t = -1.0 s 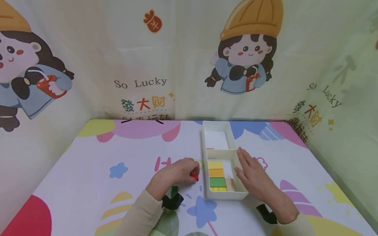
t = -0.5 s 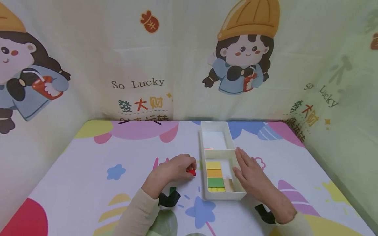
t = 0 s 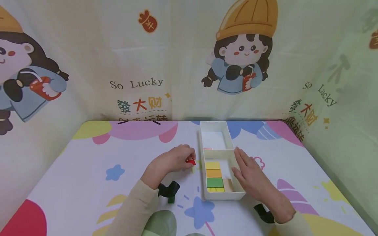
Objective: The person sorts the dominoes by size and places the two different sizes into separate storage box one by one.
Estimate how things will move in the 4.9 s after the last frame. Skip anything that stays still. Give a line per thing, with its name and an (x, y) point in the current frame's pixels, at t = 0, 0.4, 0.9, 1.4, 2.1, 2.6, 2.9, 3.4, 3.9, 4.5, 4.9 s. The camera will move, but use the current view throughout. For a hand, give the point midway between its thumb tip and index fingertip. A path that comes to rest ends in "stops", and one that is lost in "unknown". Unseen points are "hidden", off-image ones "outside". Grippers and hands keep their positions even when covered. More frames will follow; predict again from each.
small red domino: (191, 161) (194, 154) (199, 145) (207, 137) (215, 139) (214, 143) (213, 144) hidden hidden (207, 147) (207, 147)
left hand: (192, 166) (194, 158) (200, 148) (208, 140) (216, 141) (212, 146) (211, 146) (209, 145) (212, 145) (212, 139) (207, 144)

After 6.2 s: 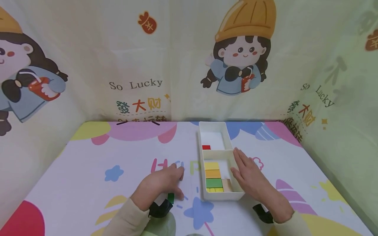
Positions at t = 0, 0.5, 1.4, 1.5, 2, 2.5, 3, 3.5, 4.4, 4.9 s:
small dark green domino: (171, 197) (170, 198) (184, 178) (183, 178) (184, 178) (185, 175) (189, 165) (193, 152) (207, 136) (215, 138)
left hand: (182, 192) (179, 193) (186, 184) (185, 184) (184, 183) (186, 179) (189, 168) (193, 155) (209, 138) (217, 141)

